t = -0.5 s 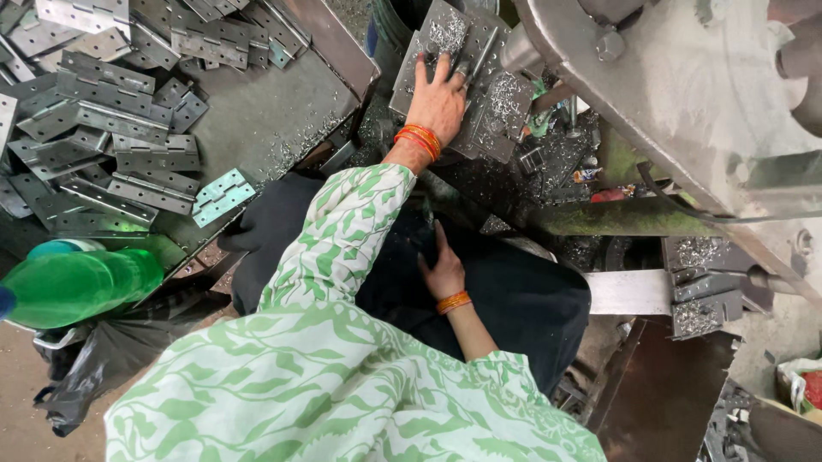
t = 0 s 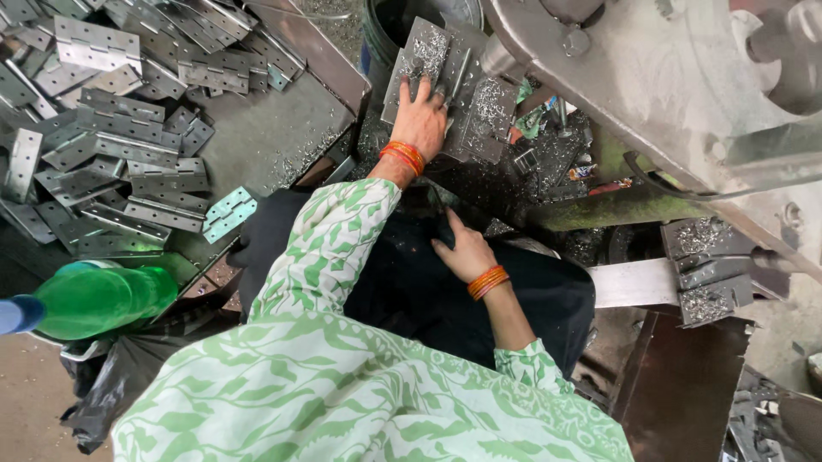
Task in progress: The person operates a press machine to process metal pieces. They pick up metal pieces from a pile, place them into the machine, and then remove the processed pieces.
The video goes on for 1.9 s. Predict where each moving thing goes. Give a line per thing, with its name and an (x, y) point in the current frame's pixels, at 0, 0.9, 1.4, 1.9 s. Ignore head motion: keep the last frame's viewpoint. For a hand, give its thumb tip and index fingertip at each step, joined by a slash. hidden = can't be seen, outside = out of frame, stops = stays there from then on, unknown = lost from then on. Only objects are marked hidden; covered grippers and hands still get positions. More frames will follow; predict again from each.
steel hinge: (457, 81) (445, 136) (488, 128) (455, 119)
left hand: (443, 119)/(439, 107) (433, 147)/(437, 127) (449, 121)/(450, 101) (437, 145)/(434, 134)
right hand: (435, 242)/(451, 205) (443, 222)/(461, 191) (498, 160)/(511, 144) (450, 188)/(460, 157)

